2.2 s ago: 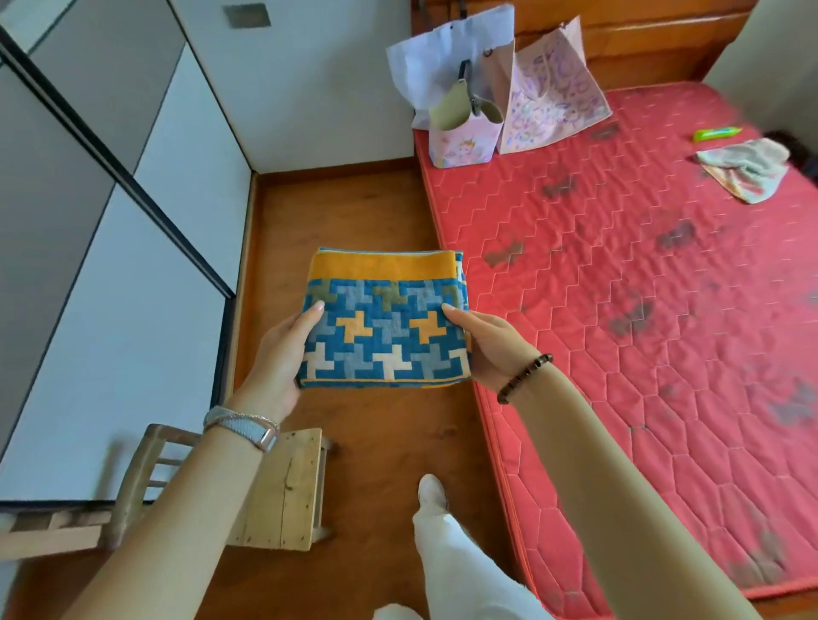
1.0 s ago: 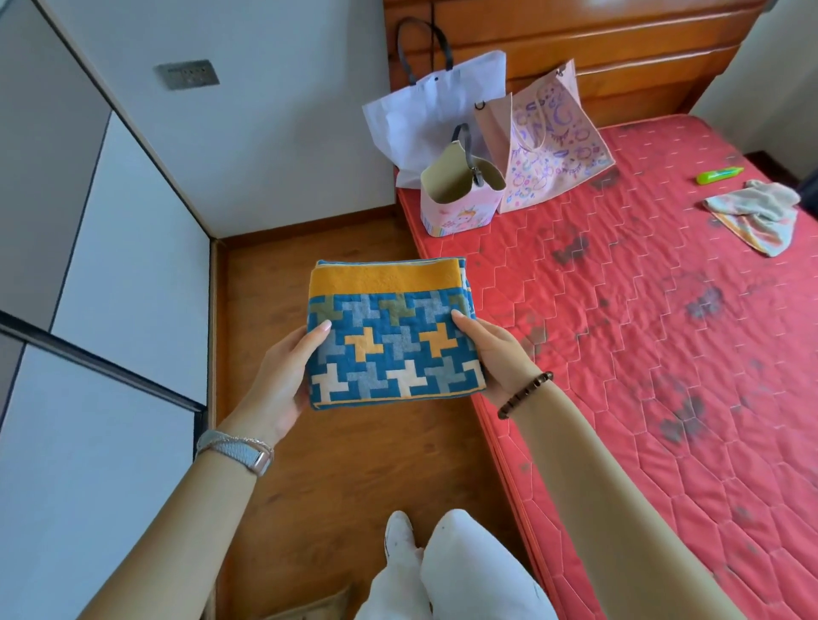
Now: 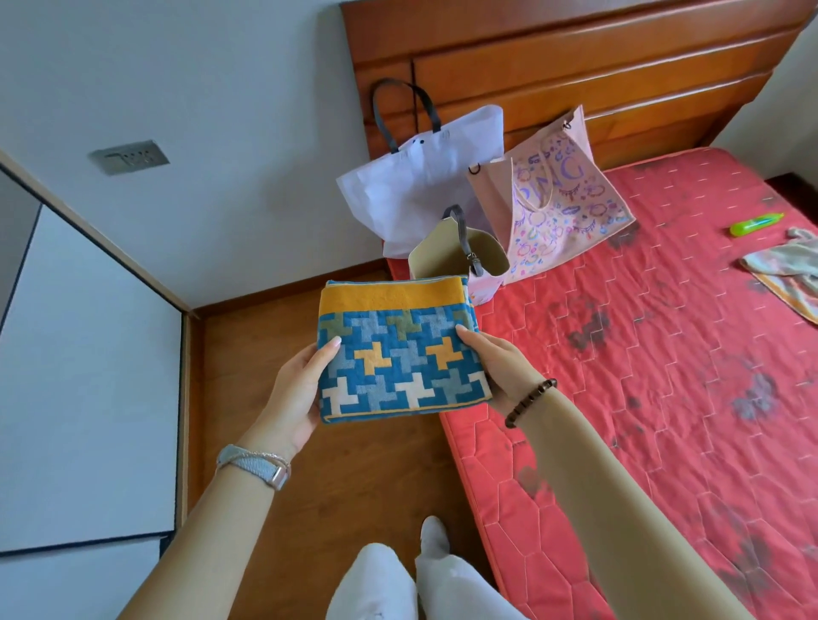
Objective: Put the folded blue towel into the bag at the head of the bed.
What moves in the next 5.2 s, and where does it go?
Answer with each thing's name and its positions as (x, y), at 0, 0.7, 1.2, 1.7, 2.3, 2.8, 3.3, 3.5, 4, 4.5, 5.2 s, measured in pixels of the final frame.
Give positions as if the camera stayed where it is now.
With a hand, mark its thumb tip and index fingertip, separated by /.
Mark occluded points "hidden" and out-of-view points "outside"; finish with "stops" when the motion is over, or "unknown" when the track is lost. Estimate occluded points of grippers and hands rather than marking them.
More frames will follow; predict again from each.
blue patterned towel with yellow band: (400, 349) (382, 261) (367, 238) (394, 213) (427, 210) (411, 224) (397, 237) (400, 246) (416, 259) (426, 267) (429, 268)
left hand: (338, 342)/(348, 337) (335, 245)/(343, 250) (329, 207)/(344, 220) (373, 168)/(382, 201) (424, 184)/(432, 193) (410, 199)/(416, 210) (393, 210)/(396, 221) (397, 220)/(399, 232) (403, 238)/(409, 245) (416, 247)/(421, 250) (404, 261)/(421, 250)
right hand: (453, 330)/(443, 339) (428, 255)/(421, 265) (413, 238)/(406, 243) (437, 204)/(429, 215) (477, 191)/(462, 204) (471, 216)/(455, 234) (441, 250)/(431, 259) (429, 256)/(434, 274) (425, 273)/(448, 283) (432, 285)/(446, 289) (421, 291)/(437, 285)

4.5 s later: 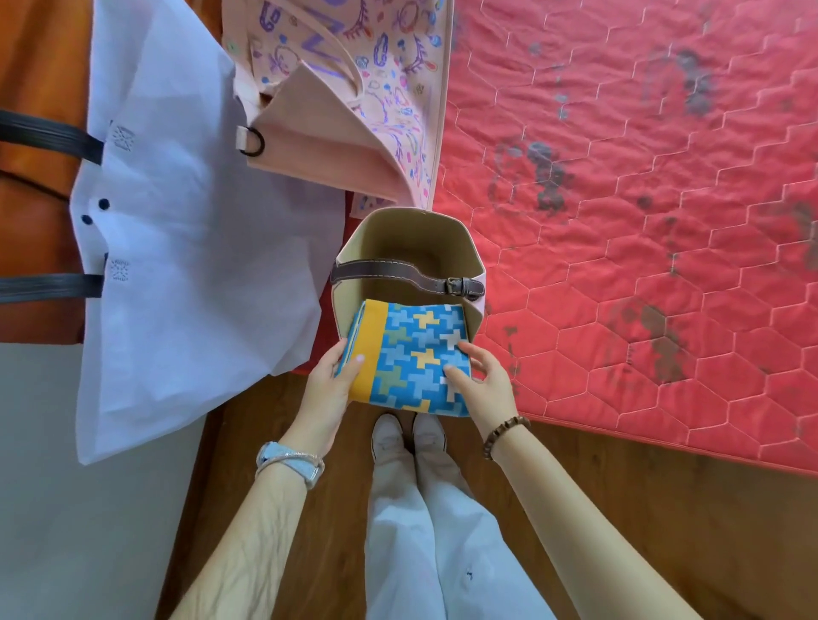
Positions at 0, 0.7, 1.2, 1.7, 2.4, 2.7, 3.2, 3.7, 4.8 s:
left hand: (361, 355)/(354, 336) (361, 379)/(356, 339) (372, 394)/(381, 349) (365, 384)/(382, 347) (379, 374)/(388, 346) (385, 374)/(389, 341) (318, 322)/(317, 287) (272, 209)/(310, 152) unknown
right hand: (448, 367)/(458, 344) (437, 386)/(441, 354) (429, 384)/(422, 348) (436, 379)/(422, 351) (422, 377)/(424, 355) (412, 377)/(417, 345) (535, 312)/(510, 293) (774, 268)/(683, 227) unknown

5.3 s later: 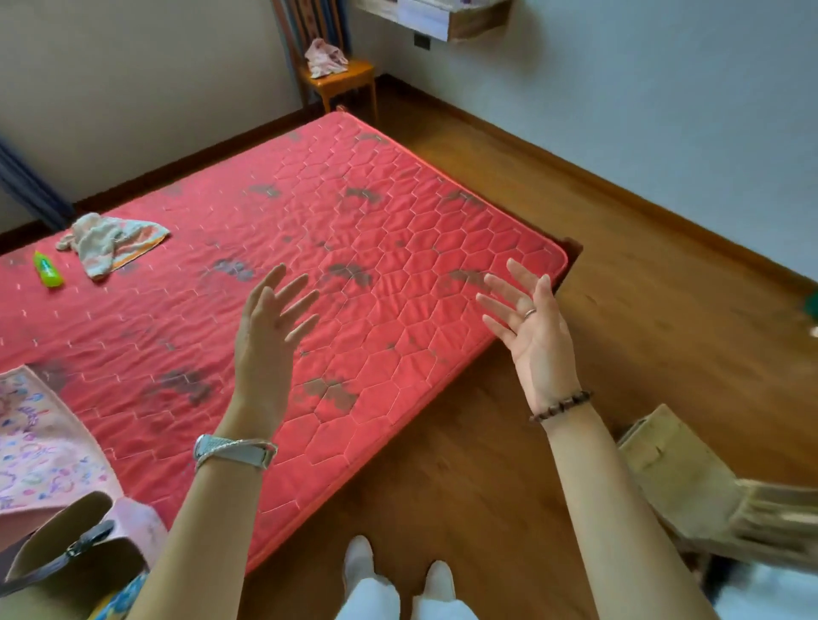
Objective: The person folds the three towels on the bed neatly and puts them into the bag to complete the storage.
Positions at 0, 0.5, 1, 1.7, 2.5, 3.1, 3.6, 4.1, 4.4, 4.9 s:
left hand: (275, 286)/(286, 265) (407, 201)/(424, 196) (474, 147)/(490, 147) (604, 119)/(613, 118) (686, 85)/(685, 96) (729, 31)/(710, 51) (726, 51)/(725, 58) (717, 43)/(706, 52) (713, 11)/(678, 31) outside/(625, 11)
right hand: (537, 274)/(501, 262) (679, 225)/(630, 229) (726, 212)/(689, 206) outside/(797, 182) outside outside outside outside/(807, 65) (791, 28)/(765, 38) outside/(697, 1)

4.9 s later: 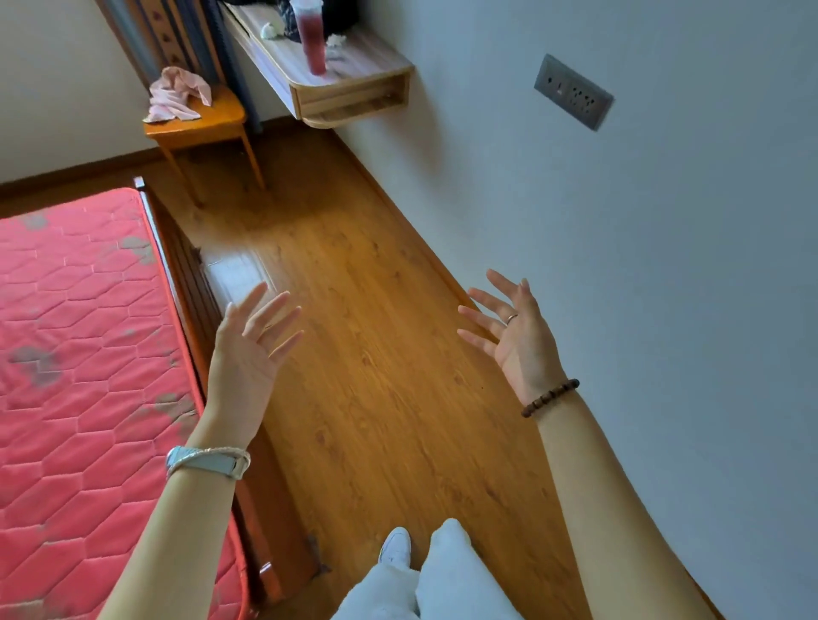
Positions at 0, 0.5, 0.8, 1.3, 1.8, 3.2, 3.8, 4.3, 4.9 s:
left hand: (251, 302)/(269, 283) (211, 203)/(217, 210) (219, 152)/(217, 170) (132, 160)/(148, 156) (32, 110)/(53, 112) outside/(24, 1) outside outside outside/(80, 7)
right hand: (517, 281)/(487, 274) (423, 162)/(398, 164) (398, 119)/(374, 124) (328, 91)/(308, 101) (224, 37)/(209, 54) outside outside outside outside

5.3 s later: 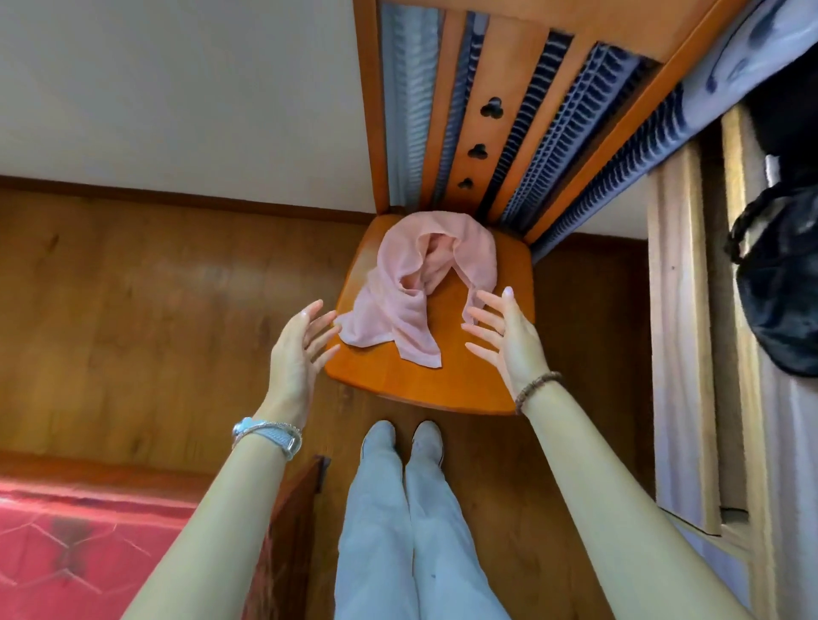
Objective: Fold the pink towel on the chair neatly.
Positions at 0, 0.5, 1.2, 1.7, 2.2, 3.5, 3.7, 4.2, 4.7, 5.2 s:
pink towel: (409, 279) (409, 279) (409, 284) (352, 270) (249, 248) hidden hidden hidden hidden outside
left hand: (308, 311)/(324, 302) (345, 319)/(338, 307) (346, 323)/(344, 323) (252, 267)/(250, 271) outside/(9, 254) unknown
right hand: (503, 289)/(476, 290) (431, 301)/(430, 297) (408, 296)/(407, 311) (411, 232)/(405, 253) (348, 144)/(331, 152) unknown

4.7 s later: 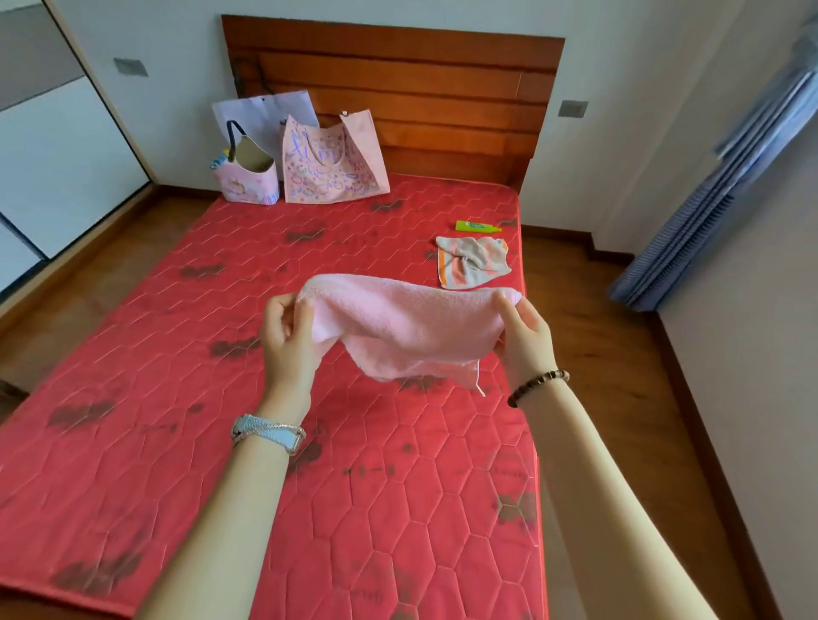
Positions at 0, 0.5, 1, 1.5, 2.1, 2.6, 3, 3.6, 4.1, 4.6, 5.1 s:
pink towel: (409, 327) (416, 476) (436, 507) (439, 499) (438, 495) (441, 519) (442, 518) (443, 513) stops
left hand: (306, 299)/(309, 300) (329, 479)/(329, 477) (368, 580)/(362, 558) (364, 580)/(373, 568) (367, 576)/(369, 566) (364, 574)/(359, 591) (378, 554)/(369, 572) (375, 524)/(373, 528) (378, 495)/(377, 501) (394, 448)/(380, 441) (404, 436)/(406, 430)
right hand: (494, 297)/(482, 311) (472, 467)/(468, 478) (485, 573)/(485, 578) (509, 588)/(495, 572) (498, 578)/(496, 574) (519, 589)/(521, 609) (500, 582)/(499, 570) (509, 548)/(511, 547) (503, 511)/(509, 512) (484, 449)/(491, 445) (483, 432)/(495, 431)

